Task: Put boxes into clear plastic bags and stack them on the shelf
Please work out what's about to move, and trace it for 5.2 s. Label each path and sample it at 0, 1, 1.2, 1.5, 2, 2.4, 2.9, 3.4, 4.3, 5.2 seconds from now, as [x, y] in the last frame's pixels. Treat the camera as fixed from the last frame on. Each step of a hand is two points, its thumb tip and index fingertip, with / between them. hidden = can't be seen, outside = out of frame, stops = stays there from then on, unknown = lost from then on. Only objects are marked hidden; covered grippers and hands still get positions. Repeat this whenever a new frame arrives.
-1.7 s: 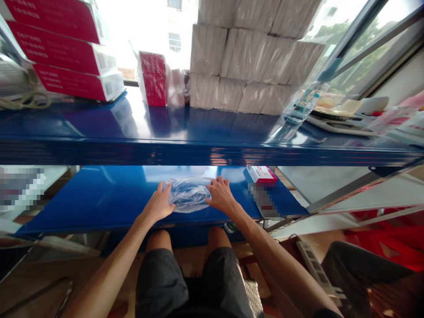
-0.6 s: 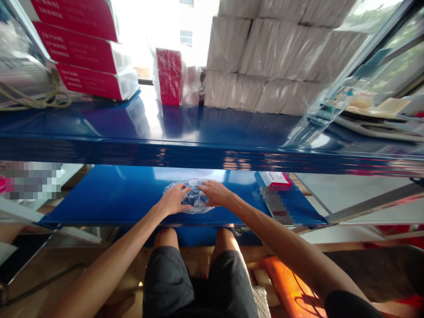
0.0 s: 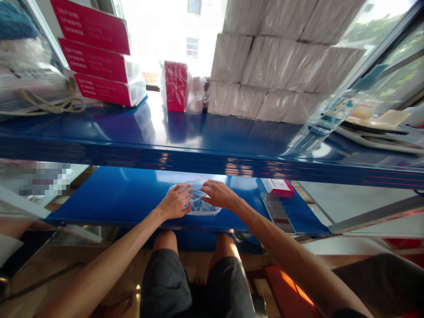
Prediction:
pink and white box: [278, 187] [278, 187] [278, 187] [278, 187] [261, 190] [240, 194] [198, 202] [195, 203] [210, 203] [206, 190]
left hand: [191, 205]/[195, 198] [204, 204]/[212, 199] [233, 198]/[243, 196] [251, 200]/[256, 194] [248, 187]/[247, 181] [237, 199]/[229, 178] [184, 203]/[186, 208] [177, 217]/[175, 194] [193, 206]/[184, 187] [195, 193]/[190, 184]
right hand: [201, 200]/[202, 194] [227, 191]/[224, 187] [243, 191]/[239, 189] [271, 184]/[274, 180] [269, 177]/[270, 179] [270, 184]/[244, 184] [219, 203]/[208, 203] [203, 216]/[202, 198] [227, 209]/[226, 193] [218, 192]/[218, 185]

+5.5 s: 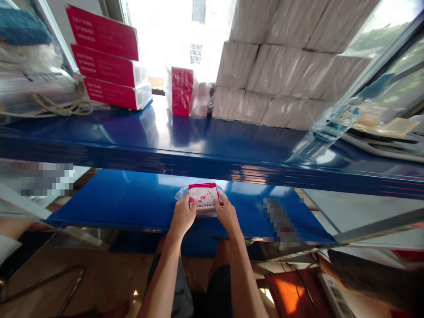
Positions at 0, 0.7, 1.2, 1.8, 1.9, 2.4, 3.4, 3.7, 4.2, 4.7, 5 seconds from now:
clear plastic bag: [199, 201] [204, 197] [207, 197] [211, 204] [212, 205] [210, 209] [209, 210] [211, 212] [206, 207] [205, 206] [203, 211]
pink and white box: [203, 197] [212, 213] [212, 213] [212, 213] [212, 213] [212, 213] [212, 213] [212, 213] [212, 213] [206, 210] [204, 218]
left hand: [195, 196]/[195, 191] [183, 188]/[184, 186] [189, 185]/[179, 182] [204, 190]/[204, 179] [209, 195]/[207, 179] [212, 190]/[211, 205] [203, 194]/[208, 196] [206, 196]/[207, 198] [190, 208]/[191, 212] [194, 206]/[193, 205] [193, 216]/[190, 205]
right hand: [216, 197]/[216, 191] [234, 185]/[231, 185] [226, 185]/[229, 180] [226, 183]/[226, 186] [223, 186]/[222, 187] [215, 192]/[214, 188] [211, 197]/[205, 190] [213, 194]/[214, 194] [223, 194]/[226, 194] [216, 203]/[218, 207] [212, 212]/[220, 204]

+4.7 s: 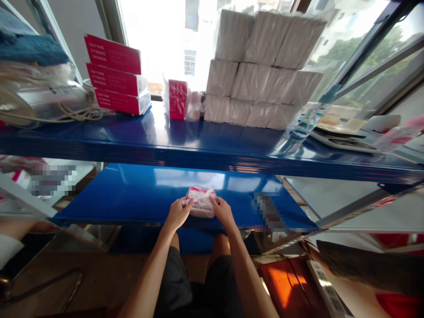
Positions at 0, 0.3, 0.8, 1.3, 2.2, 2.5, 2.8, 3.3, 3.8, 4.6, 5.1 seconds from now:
clear plastic bag: [201, 201] [199, 206] [188, 232] [175, 44] [159, 98] stops
pink and white box: [201, 201] [200, 208] [180, 260] [164, 25] [157, 99] stops
left hand: [191, 201]/[190, 201] [190, 210]/[188, 201] [154, 225]/[157, 203] [138, 67]/[123, 19] [166, 112]/[164, 108] [162, 111]/[161, 109] [173, 116]/[174, 111] [207, 202]/[209, 208] [192, 202]/[195, 201] [190, 203]/[193, 205] [191, 204]/[194, 207]
right hand: [211, 198]/[213, 203] [207, 206]/[214, 199] [203, 268]/[206, 206] [159, 32]/[188, 7] [151, 89]/[165, 76] [160, 80]/[169, 75] [195, 70]/[195, 74] [228, 188]/[223, 202] [217, 195]/[214, 202] [207, 206]/[211, 214] [211, 202]/[210, 207]

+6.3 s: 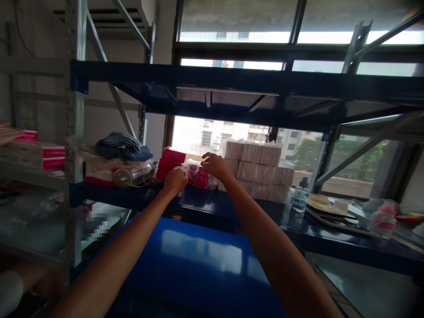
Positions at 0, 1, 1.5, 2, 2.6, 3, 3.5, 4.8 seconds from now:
clear plastic bag: [191, 170] [207, 185] [225, 194] [231, 218] [219, 270] [214, 279] [220, 279] [215, 284]
pink and white box: [191, 172] [205, 187] [224, 194] [230, 217] [219, 269] [214, 277] [220, 275] [215, 282]
left hand: [186, 173]/[189, 167] [192, 172]/[193, 163] [220, 204]/[213, 167] [215, 211]/[209, 183] [204, 249]/[209, 243] [194, 259]/[198, 249] [212, 268]/[212, 273] [201, 301]/[208, 262]
right hand: [203, 164]/[203, 159] [226, 171]/[223, 166] [232, 194]/[237, 180] [246, 208]/[246, 196] [240, 254]/[230, 257] [235, 267]/[234, 262] [233, 282]/[228, 286] [232, 311]/[227, 267]

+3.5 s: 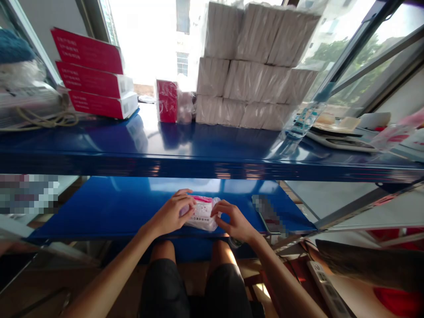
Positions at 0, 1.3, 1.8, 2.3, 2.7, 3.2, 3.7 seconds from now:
clear plastic bag: [202, 213] [198, 213] [198, 216] [154, 206] stops
pink and white box: [201, 212] [198, 211] [198, 212] [199, 212] [197, 203] [179, 200] [193, 193]
left hand: [192, 208]/[193, 212] [185, 229]/[190, 197] [184, 233]/[186, 200] [196, 210]/[188, 204] [191, 203]/[184, 188] [176, 196]/[171, 183] [169, 186]/[174, 183]
right hand: [215, 214]/[210, 217] [213, 229]/[209, 197] [218, 226]/[216, 207] [202, 210]/[205, 202] [204, 204]/[210, 191] [188, 206]/[193, 190] [202, 190]/[204, 186]

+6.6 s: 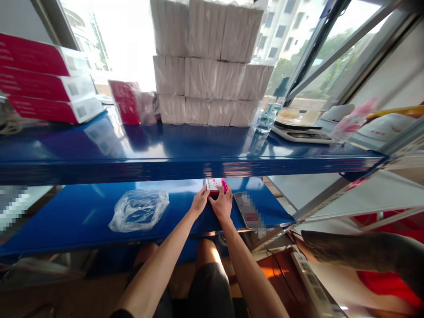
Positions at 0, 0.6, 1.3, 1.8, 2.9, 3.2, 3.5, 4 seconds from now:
pink and white box in a tied bag: [126, 102] [126, 102] [119, 108] [111, 104] [181, 213] [170, 210] [182, 208] [186, 213]
left hand: [209, 190]/[210, 182] [134, 208]/[153, 199] [85, 109]/[91, 92] [102, 120]/[114, 125] [168, 204]/[171, 191] [161, 190]/[164, 180] [174, 207]/[176, 191] [174, 210]/[181, 200]
right hand: [210, 194]/[218, 186] [150, 211]/[150, 217] [102, 90]/[116, 77] [98, 92]/[111, 79] [182, 197]/[187, 190] unknown

